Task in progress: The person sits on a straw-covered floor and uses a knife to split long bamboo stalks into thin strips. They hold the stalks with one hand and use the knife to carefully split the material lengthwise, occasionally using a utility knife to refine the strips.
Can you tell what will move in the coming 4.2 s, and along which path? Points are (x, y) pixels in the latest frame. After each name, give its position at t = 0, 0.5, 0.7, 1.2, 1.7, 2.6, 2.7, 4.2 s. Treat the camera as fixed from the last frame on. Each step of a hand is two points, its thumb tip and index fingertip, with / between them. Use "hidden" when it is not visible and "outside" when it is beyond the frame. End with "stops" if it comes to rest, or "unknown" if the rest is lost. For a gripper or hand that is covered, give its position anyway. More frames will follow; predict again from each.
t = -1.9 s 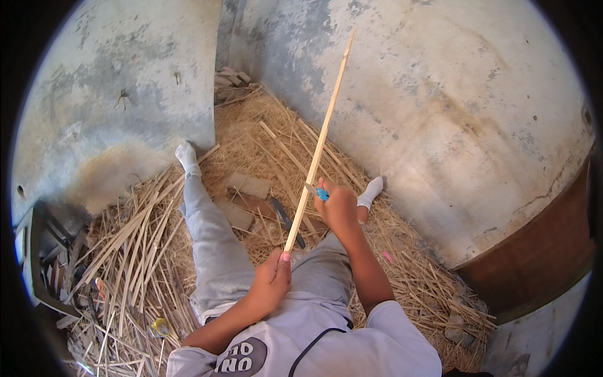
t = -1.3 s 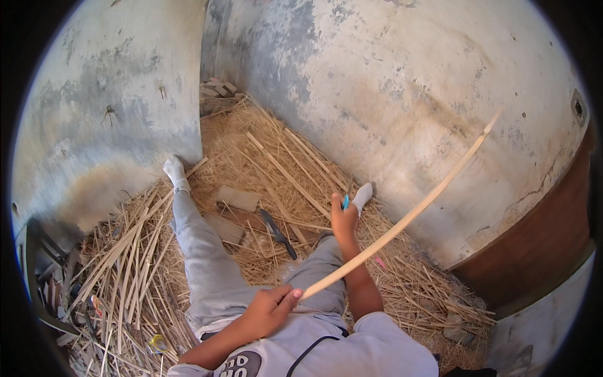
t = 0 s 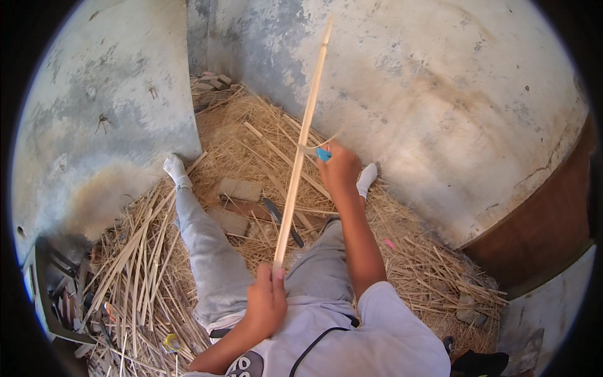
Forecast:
long bamboo strip: (301, 146) (286, 120) (298, 124) (340, 143) (371, 161) (329, 144) (328, 145) (362, 186)
blue utility knife: (324, 155) (310, 122) (310, 138) (368, 97) (421, 93) (325, 199) (325, 198) (396, 150)
left hand: (279, 270)/(275, 275) (277, 271)/(272, 276) (278, 275)/(272, 278) (290, 274)/(279, 275) (283, 295)/(276, 297) (299, 296)/(289, 290) (298, 296)/(288, 289) (306, 295)/(291, 291)
right hand: (322, 150)/(325, 153) (307, 113)/(312, 118) (307, 125)/(313, 133) (365, 93)/(361, 103) (412, 85)/(413, 97) (321, 187)/(328, 190) (323, 187)/(329, 189) (390, 156)/(395, 158)

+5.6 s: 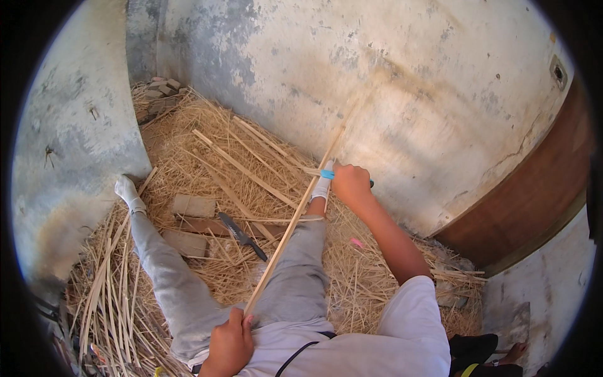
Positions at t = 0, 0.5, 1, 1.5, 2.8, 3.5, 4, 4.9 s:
long bamboo strip: (306, 198) (321, 221) (287, 204) (261, 203) (184, 210) (220, 211) (181, 212) (198, 202)
blue utility knife: (329, 174) (389, 160) (353, 176) (353, 158) (243, 249) (232, 198) (230, 235) (255, 267)
left hand: (250, 321)/(242, 321) (240, 336)/(234, 340) (232, 332)/(210, 322) (223, 288)/(215, 291) (189, 313)/(197, 327) (205, 312)/(204, 322) (192, 306)/(199, 318) (195, 300)/(201, 311)
right hand: (340, 174)/(341, 174) (375, 148)/(372, 157) (334, 164)/(326, 170) (323, 152)/(325, 155) (241, 251)/(247, 255) (228, 201)/(236, 203) (229, 238)/(242, 247) (247, 245)/(254, 249)

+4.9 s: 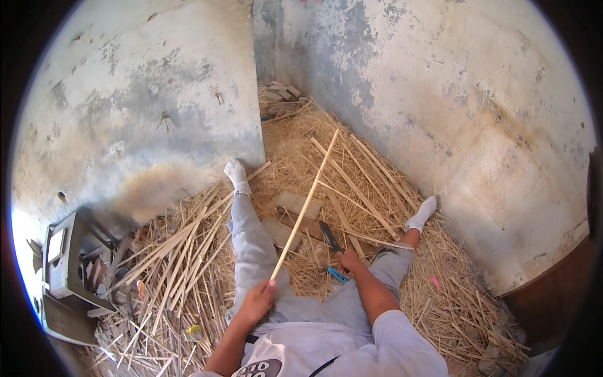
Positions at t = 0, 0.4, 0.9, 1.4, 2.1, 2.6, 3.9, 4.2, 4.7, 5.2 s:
long bamboo strip: (308, 201) (296, 202) (322, 209) (313, 215) (311, 211) (310, 206) (321, 215) (326, 218) (320, 225) (324, 217)
blue utility knife: (335, 273) (335, 273) (335, 273) (335, 273) (329, 284) (339, 259) (317, 239) (347, 197) (333, 211) (316, 243)
large black knife: (333, 242) (333, 228) (336, 215) (336, 235) (321, 244) stops
left hand: (273, 282)/(274, 293) (272, 280)/(273, 293) (281, 302)/(275, 302) (281, 293)/(275, 298) (273, 292)/(269, 303) (273, 288)/(268, 299) (283, 293)/(275, 298) (286, 295)/(277, 300) (283, 293)/(277, 296) (280, 292)/(279, 306)
right hand: (336, 254)/(341, 260) (338, 247)/(342, 249) (350, 219)/(352, 223) (338, 246)/(346, 251) (330, 292)/(334, 287) (336, 267)/(342, 267) (322, 243)/(332, 238) (349, 201)/(357, 201) (336, 216)/(344, 225) (321, 248)/(332, 244)

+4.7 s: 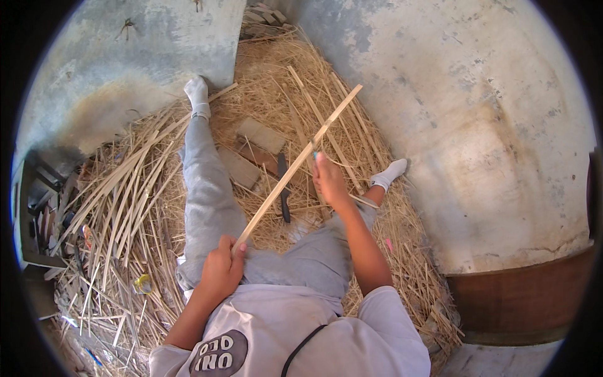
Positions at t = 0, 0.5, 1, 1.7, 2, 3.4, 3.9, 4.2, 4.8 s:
long bamboo strip: (294, 168) (299, 159) (299, 159) (295, 161) (296, 165) (301, 180) (292, 175) (281, 169) (288, 170)
blue utility knife: (317, 156) (291, 192) (289, 206) (292, 186) (291, 190) (326, 159) (280, 214) (275, 201) (278, 209)
left hand: (242, 246)/(235, 248) (238, 244)/(236, 259) (235, 246)/(234, 266) (237, 250)/(234, 269) (240, 252)/(236, 267) (247, 259)/(238, 266) (242, 256)/(235, 267) stops
right hand: (314, 160)/(318, 170) (290, 194)/(302, 191) (289, 205)/(300, 201) (295, 190)/(308, 191) (293, 193)/(306, 195) (322, 161)/(329, 172) (275, 222)/(290, 218) (276, 201)/(291, 203) (276, 212)/(288, 217)

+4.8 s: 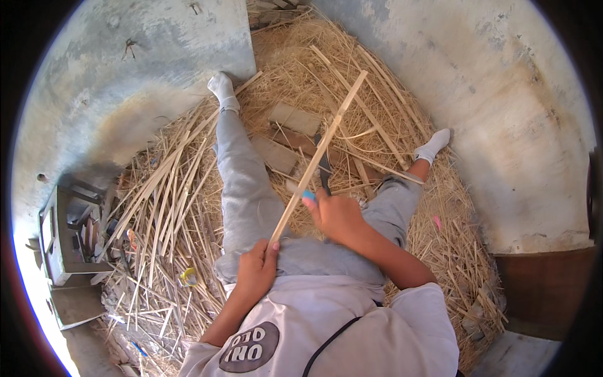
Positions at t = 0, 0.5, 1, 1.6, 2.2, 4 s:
long bamboo strip: (319, 153) (315, 154) (327, 157) (332, 166) (326, 160) (318, 136)
blue utility knife: (309, 196) (308, 190) (356, 137) (361, 142) (329, 173) (351, 166)
left hand: (276, 246)/(271, 256) (276, 244)/(269, 254) (278, 248)/(270, 259) (283, 251)/(272, 259) (290, 252)/(273, 264) (263, 235)/(265, 259)
right hand: (311, 197)/(325, 201) (306, 198)/(322, 193) (354, 142)/(358, 148) (349, 152)/(361, 156) (330, 181)/(341, 185) (348, 167)/(353, 174)

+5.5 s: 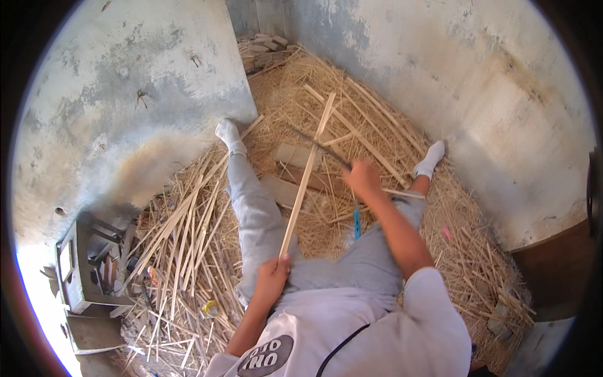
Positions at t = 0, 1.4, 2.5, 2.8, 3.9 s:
long bamboo strip: (307, 174) (288, 178) (316, 178) (330, 195) (342, 178)
large black knife: (326, 151) (385, 121) (317, 182) (385, 128) (393, 165)
left hand: (287, 255)/(286, 272) (273, 275)/(277, 291) (286, 268)/(283, 280) (287, 276)/(282, 284) (283, 270)/(284, 289)
right hand: (345, 171)/(351, 169) (386, 140)/(390, 151) (342, 201)/(348, 195) (393, 147)/(398, 149) (384, 162)/(386, 174)

